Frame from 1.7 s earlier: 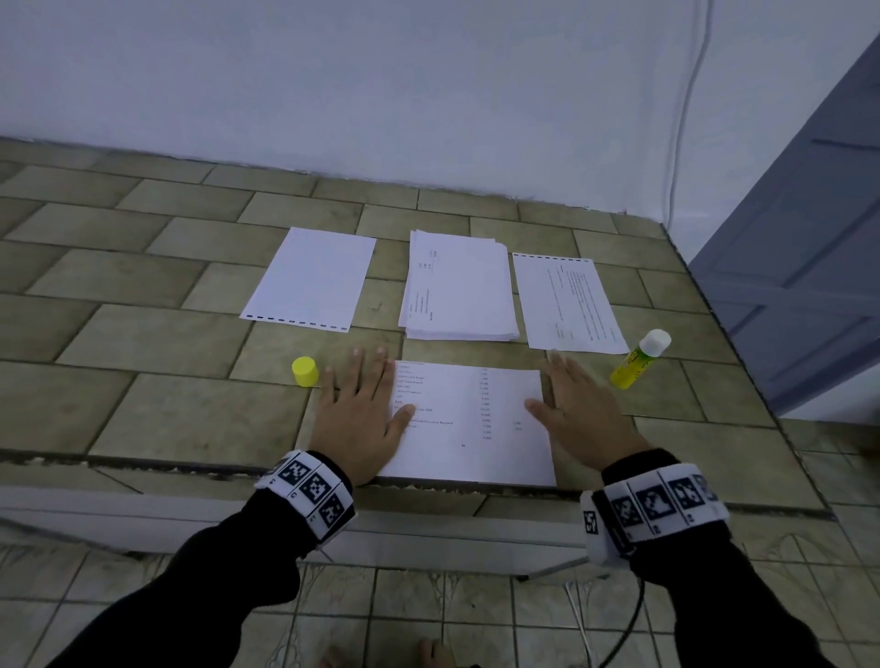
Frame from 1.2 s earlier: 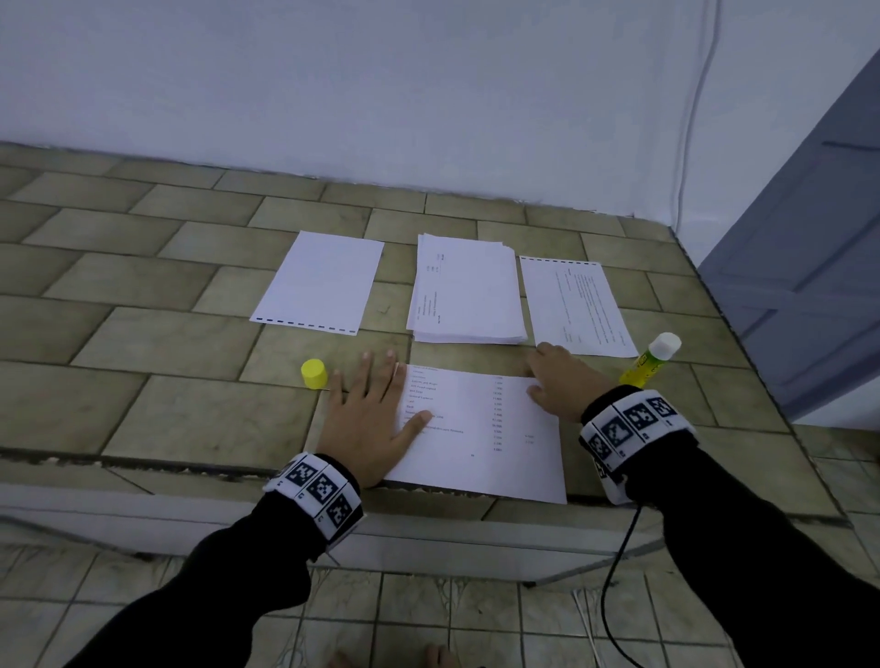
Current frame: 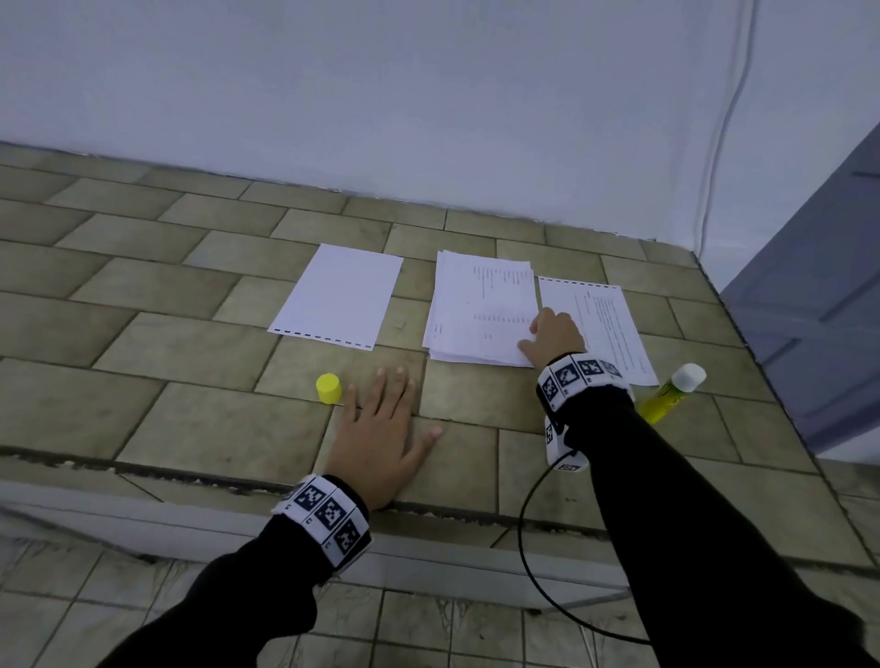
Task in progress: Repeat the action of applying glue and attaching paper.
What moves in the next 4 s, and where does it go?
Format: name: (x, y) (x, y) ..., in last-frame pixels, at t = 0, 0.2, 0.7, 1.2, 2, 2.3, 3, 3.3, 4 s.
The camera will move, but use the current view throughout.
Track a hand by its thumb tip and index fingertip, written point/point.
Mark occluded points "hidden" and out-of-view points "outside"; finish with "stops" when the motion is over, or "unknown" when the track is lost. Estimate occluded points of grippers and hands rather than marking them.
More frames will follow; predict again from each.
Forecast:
blank white sheet with punched edge: (338, 295) (338, 295) (338, 295) (349, 291) (514, 423) (498, 441) (499, 443) (487, 446) (487, 446)
yellow glue stick: (670, 394) (670, 394) (670, 394) (656, 391) (646, 387) (641, 388) (583, 386) (538, 376) (438, 354)
left hand: (438, 425)/(415, 383) (442, 429)/(427, 407) (346, 309)/(310, 290) (357, 327)/(334, 309) (458, 472)/(476, 411) (432, 481)/(467, 427) (442, 451)/(429, 392) (441, 450)/(426, 393) (439, 453)/(419, 384)
right hand: (521, 339)/(539, 326) (527, 322)/(545, 315) (646, 368)/(710, 352) (644, 392)/(666, 389) (635, 390)/(656, 378) (629, 391)/(647, 375) (567, 387)/(578, 361) (532, 380)/(544, 371) (428, 368)/(437, 358)

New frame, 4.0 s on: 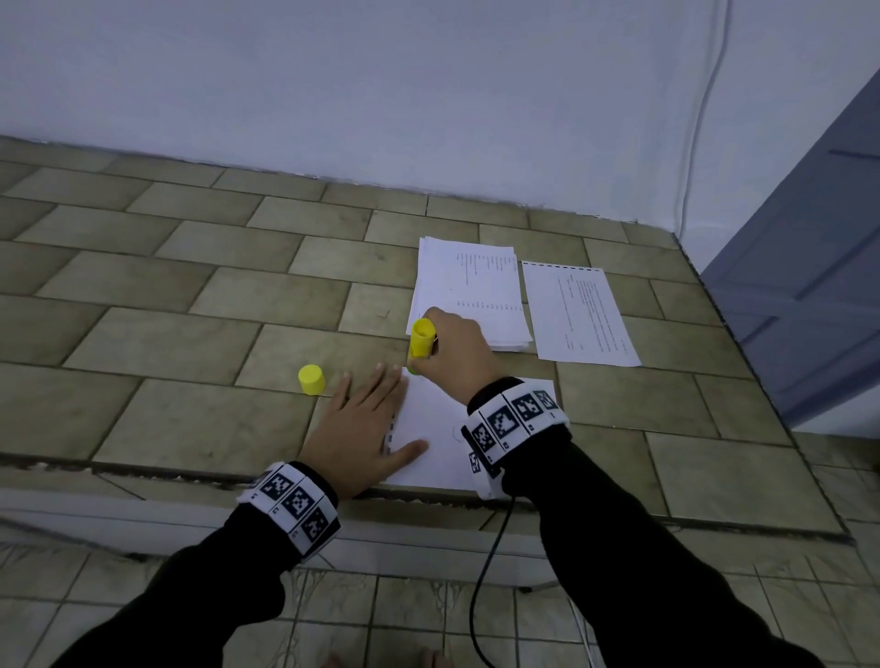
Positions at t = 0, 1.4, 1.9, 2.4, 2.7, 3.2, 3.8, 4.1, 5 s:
yellow glue stick: (422, 342) (512, 364) (419, 389) (522, 399) (573, 407) (421, 441) (520, 447) (581, 455) (419, 402)
left hand: (425, 440)/(404, 372) (430, 458)/(405, 374) (433, 457)/(411, 376) (431, 457)/(406, 377) (430, 455)/(405, 378) (404, 412)/(401, 385) (401, 418)/(402, 383) stops
right hand: (412, 356)/(421, 346) (493, 380)/(509, 371) (410, 402)/(425, 398) (511, 403)/(524, 409) (557, 416)/(572, 409) (408, 455)/(422, 440) (497, 457)/(509, 457) (560, 469)/(569, 453) (414, 418)/(419, 396)

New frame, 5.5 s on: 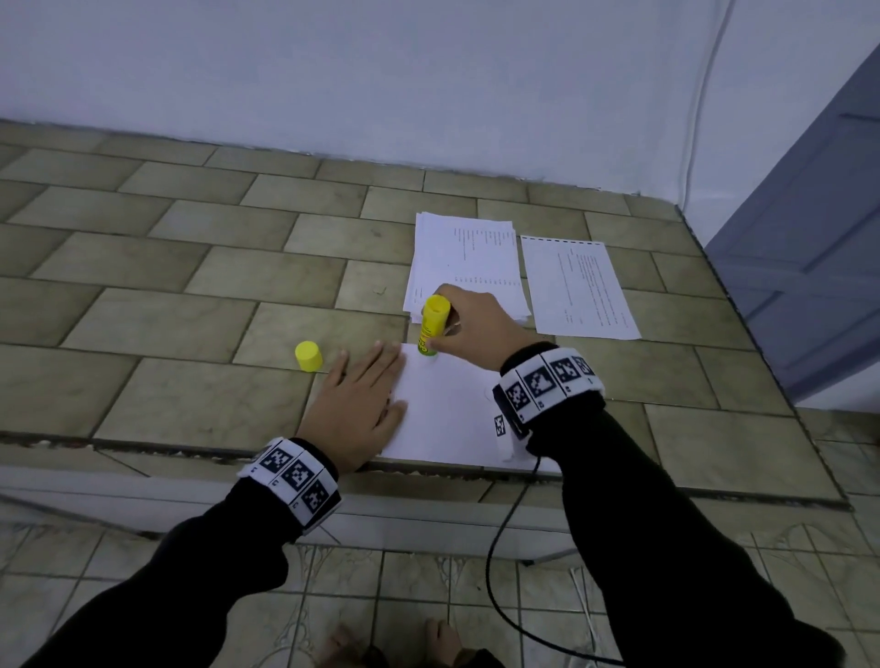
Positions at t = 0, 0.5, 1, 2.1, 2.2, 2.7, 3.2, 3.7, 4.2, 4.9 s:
punched sheet with printed paragraphs: (577, 287) (577, 287) (577, 287) (577, 287) (577, 287) (577, 287) (577, 287) (577, 287) (577, 287) (563, 249)
yellow glue stick: (433, 325) (484, 416) (479, 347) (555, 396) (552, 376) (552, 337) (588, 355) (656, 347) stops
left hand: (403, 400)/(400, 350) (430, 423)/(403, 353) (428, 425)/(402, 352) (428, 425)/(402, 352) (428, 425)/(402, 353) (427, 426)/(402, 351) (427, 422)/(402, 352) (426, 417)/(407, 355) (420, 407)/(402, 347) (417, 402)/(401, 344)
right hand: (431, 347)/(441, 326) (472, 434)/(471, 412) (476, 364)/(480, 353) (541, 417)/(539, 391) (540, 396)/(537, 374) (538, 353)/(542, 320) (584, 367)/(590, 346) (637, 357)/(665, 355) (555, 325)/(570, 319) (564, 284)/(585, 276)

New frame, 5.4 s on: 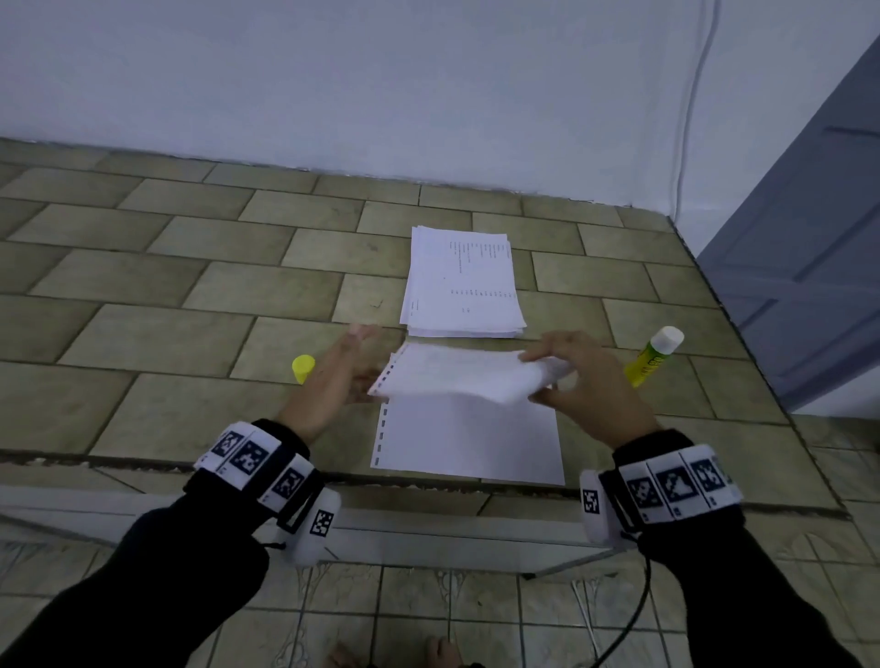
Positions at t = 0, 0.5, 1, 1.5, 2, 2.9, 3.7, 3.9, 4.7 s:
punched sheet with printed paragraphs: (467, 373) (473, 387) (473, 414) (471, 411) (470, 409) (470, 409) (509, 406) stops
left hand: (357, 319)/(386, 326) (394, 391)/(408, 370) (397, 415)/(409, 389) (396, 414)/(407, 389) (394, 415)/(406, 388) (393, 419)/(403, 389) (415, 401)/(403, 374) (407, 407)/(406, 376) (413, 399)/(405, 370)
right hand: (528, 399)/(521, 361) (563, 420)/(549, 387) (543, 433)/(540, 406) (539, 432)/(538, 406) (538, 435)/(537, 408) (539, 434)/(537, 408) (423, 400)/(430, 363) (404, 393)/(411, 359) (410, 430)/(427, 379)

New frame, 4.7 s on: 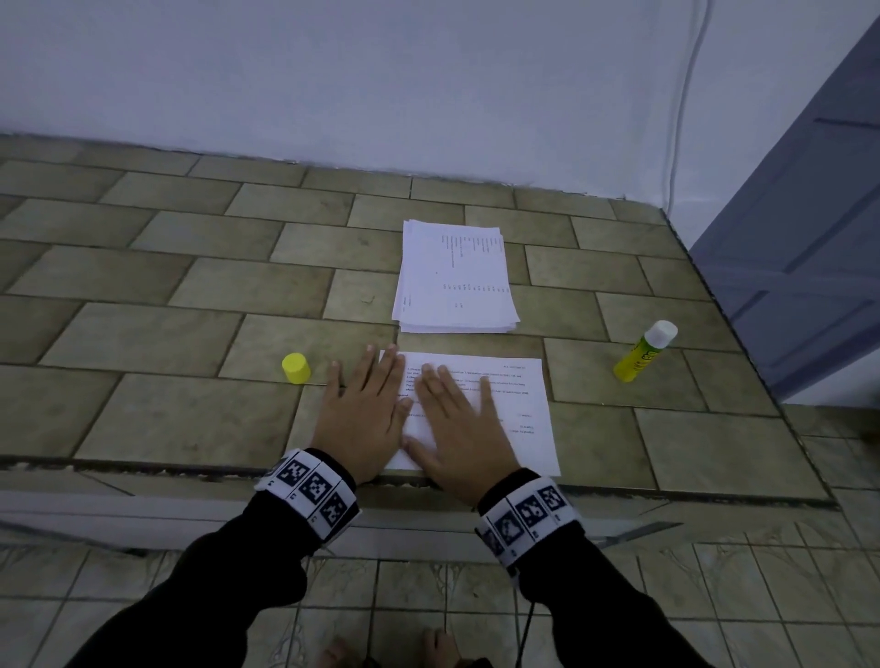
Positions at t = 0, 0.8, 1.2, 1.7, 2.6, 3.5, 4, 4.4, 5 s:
punched sheet with printed paragraphs: (503, 405) (503, 405) (503, 405) (503, 405) (503, 405) (503, 405) (466, 418) (497, 257) (454, 273)
left hand: (406, 397)/(397, 367) (407, 398)/(397, 369) (406, 396)/(395, 366) (406, 398)/(396, 369) (404, 398)/(392, 368) (415, 393)/(395, 355) (416, 396)/(393, 346) (416, 396)/(382, 345) (419, 397)/(395, 354)
right hand: (404, 429)/(420, 376) (420, 401)/(426, 356) (518, 393)/(523, 355) (422, 404)/(425, 362) (417, 418)/(423, 372) (522, 378)/(520, 356) (541, 358)/(536, 360) (575, 271)/(579, 261) (515, 297)/(512, 293)

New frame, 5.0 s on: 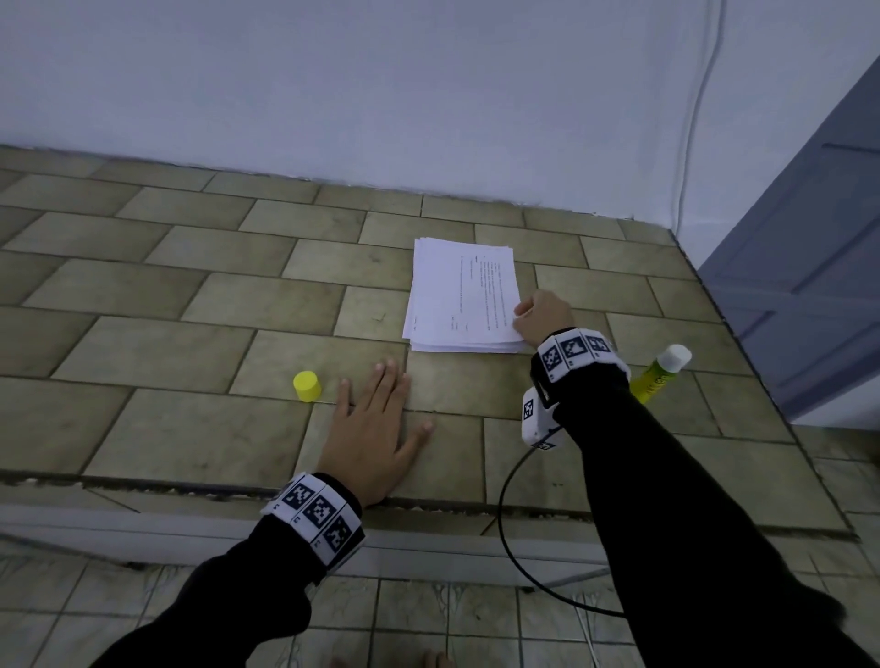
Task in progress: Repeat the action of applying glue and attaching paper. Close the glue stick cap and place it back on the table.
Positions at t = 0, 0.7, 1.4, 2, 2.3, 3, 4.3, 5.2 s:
yellow glue stick: (657, 375) (657, 375) (650, 366) (480, 359) (457, 356) (445, 344) (439, 345) (449, 341)
left hand: (431, 418)/(406, 373) (428, 422)/(407, 373) (428, 422)/(408, 372) (474, 362)/(467, 357) (452, 359)/(452, 357) (437, 339)/(441, 342) (432, 337)/(435, 341) (442, 335)/(442, 335)
right hand: (525, 317)/(522, 312) (619, 281)/(649, 258) (636, 376)/(652, 362) (473, 377)/(483, 358) (463, 378)/(466, 359) (463, 371)/(474, 346) (475, 357)/(462, 361) (463, 372)/(478, 339)

